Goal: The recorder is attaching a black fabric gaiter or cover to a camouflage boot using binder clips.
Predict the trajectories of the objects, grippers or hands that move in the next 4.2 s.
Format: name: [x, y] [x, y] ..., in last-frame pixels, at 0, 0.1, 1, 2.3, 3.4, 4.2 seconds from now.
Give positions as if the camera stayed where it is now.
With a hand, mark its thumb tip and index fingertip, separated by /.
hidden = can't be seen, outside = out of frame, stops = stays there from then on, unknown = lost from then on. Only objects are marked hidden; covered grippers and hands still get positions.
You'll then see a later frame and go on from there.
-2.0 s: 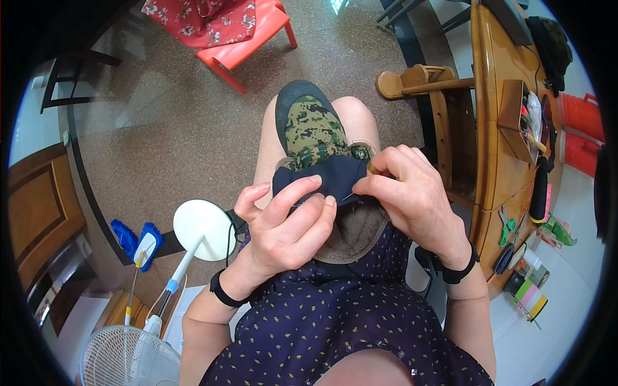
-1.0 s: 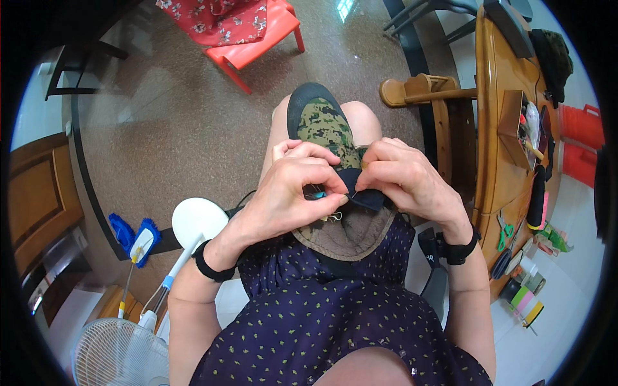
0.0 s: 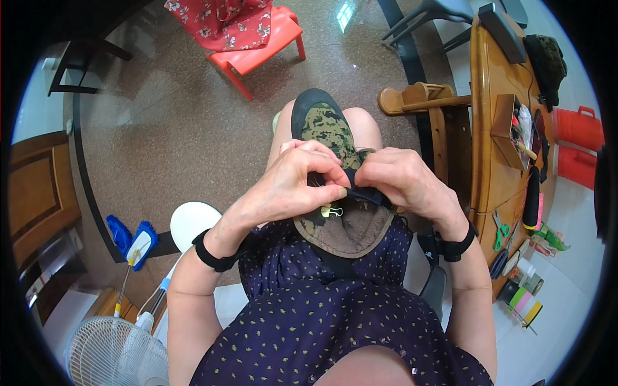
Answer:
black fabric cover: [351, 183] [351, 184] [356, 170] [351, 175] stops
left hand: [340, 200]/[339, 189] [341, 195]/[340, 184] [345, 182]/[339, 176] [337, 193]/[332, 184] [336, 190]/[330, 184] [334, 207]/[340, 197]
right hand: [366, 184]/[367, 180] [362, 188]/[361, 184] [353, 186]/[358, 184] [361, 184]/[366, 179] [357, 199]/[359, 191] [356, 208]/[356, 201]

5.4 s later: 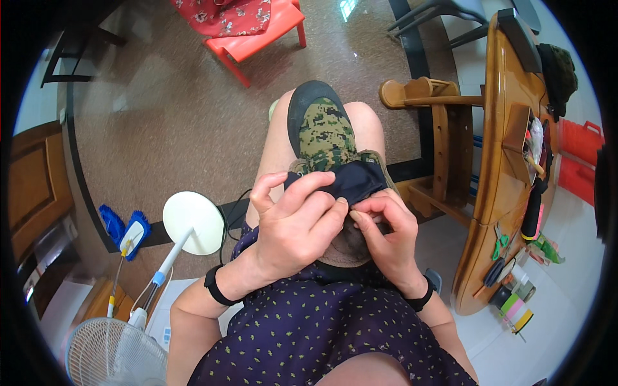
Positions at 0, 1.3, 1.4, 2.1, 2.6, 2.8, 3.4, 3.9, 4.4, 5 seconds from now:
sewing needle: hidden [346, 187] [346, 191] [492, 104] [562, 144] [518, 162] [361, 209] [364, 220] [352, 211] [350, 210]
left hand: [334, 215]/[341, 207] [334, 209]/[343, 200] [336, 209]/[345, 200] [329, 191]/[326, 184] [332, 192]/[327, 184] [324, 188]/[320, 181] [327, 209]/[334, 203] [321, 217]/[331, 217] stops
right hand: [353, 211]/[358, 207] [362, 193]/[367, 185] [358, 194]/[362, 187] [494, 108]/[482, 99] [556, 146]/[562, 142] [421, 137]/[423, 134] [370, 209]/[378, 207] [374, 219]/[381, 216] [377, 212]/[369, 206] [376, 217]/[368, 208]

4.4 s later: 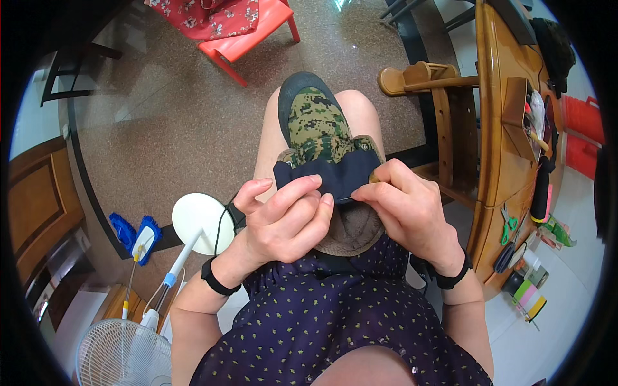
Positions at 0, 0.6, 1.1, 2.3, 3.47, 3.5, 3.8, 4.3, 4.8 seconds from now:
black fabric cover: [334, 178] [335, 177] [341, 178] [342, 184] [344, 187] [344, 187] [345, 187] [346, 186] [345, 166]
left hand: [317, 208]/[326, 205] [318, 207]/[325, 203] [325, 198]/[328, 193] [330, 190]/[323, 182] stops
right hand: [372, 199]/[363, 193] [372, 203]/[362, 195] [370, 192]/[363, 190] [347, 183]/[347, 173] [356, 180]/[345, 179] [357, 179]/[345, 179] [357, 179]/[345, 179] [351, 180]/[349, 172] [344, 180]/[351, 176]

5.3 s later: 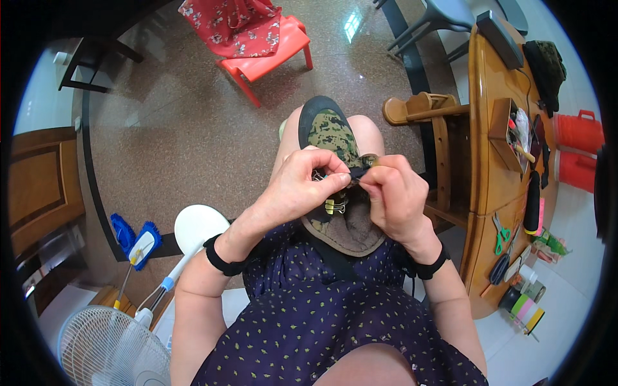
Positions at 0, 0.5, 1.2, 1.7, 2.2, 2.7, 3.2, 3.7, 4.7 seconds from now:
sewing needle: [357, 181] [356, 167] hidden hidden hidden [350, 217] hidden hidden hidden
left hand: [348, 180]/[341, 180] [346, 179]/[338, 176] [341, 184]/[337, 178] [336, 187]/[336, 181] [331, 202]/[337, 194] [330, 202]/[334, 197] [335, 203]/[337, 198] [337, 206]/[339, 198] [341, 212]/[344, 203]
right hand: [359, 178]/[367, 176] [363, 171]/[371, 167] [473, 198]/[472, 187] [483, 201]/[486, 203] [370, 205]/[374, 197] [357, 218]/[357, 211] [353, 207]/[354, 199] stops

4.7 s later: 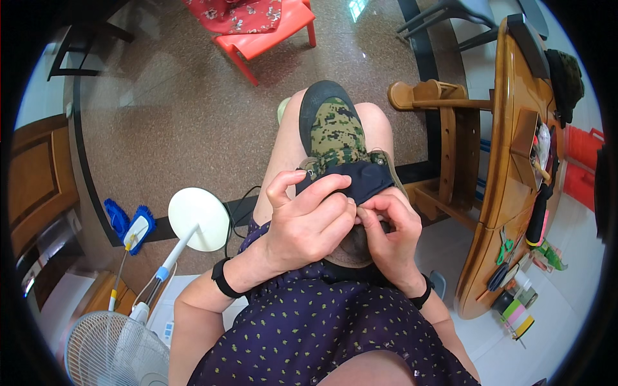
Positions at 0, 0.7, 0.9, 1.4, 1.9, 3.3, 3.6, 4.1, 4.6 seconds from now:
sewing needle: hidden hidden hidden [351, 191] hidden [361, 203] [360, 201] stops
left hand: [345, 216]/[348, 209] [343, 211]/[346, 207] [343, 213]/[348, 207] [340, 210]/[346, 201] [339, 203]/[345, 199] [329, 211]/[338, 204] [329, 213]/[335, 208] [327, 213]/[335, 209] [332, 206]/[338, 199]
right hand: [360, 208]/[362, 204] [358, 213]/[364, 211] [359, 213]/[364, 211] [368, 206]/[380, 195] [360, 191]/[366, 186] [382, 199]/[382, 194] [383, 197]/[382, 193] [382, 199]/[379, 195] [379, 191]/[374, 187]

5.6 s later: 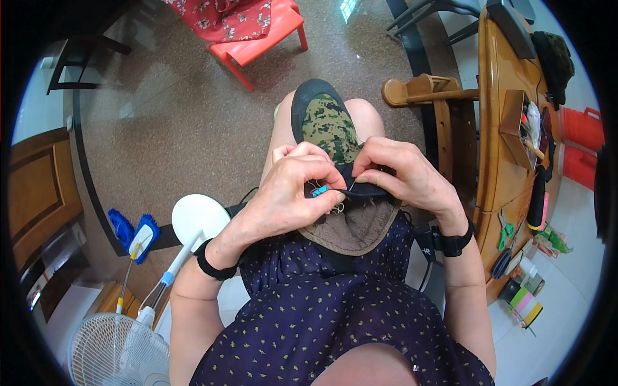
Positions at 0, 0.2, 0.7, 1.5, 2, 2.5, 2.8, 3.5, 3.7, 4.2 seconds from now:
black fabric cover: [348, 179] [347, 180] [347, 185] [347, 167] [356, 163] [347, 166] [340, 166] [345, 175] stops
left hand: [335, 202]/[334, 193] [335, 202]/[335, 193] [337, 196]/[333, 186] [340, 185]/[332, 177] [343, 185]/[337, 175] [332, 185]/[336, 185] [331, 192]/[337, 188] [333, 212]/[340, 201] [336, 210]/[341, 195] [337, 204]/[336, 192]
right hand: [362, 181]/[363, 172] [361, 182]/[363, 172] [357, 187]/[356, 179] [352, 189]/[352, 178] [456, 203]/[459, 179] [443, 186]/[459, 190] [356, 193]/[362, 187] [370, 204]/[378, 201] [369, 202]/[377, 198] [363, 189]/[370, 181]

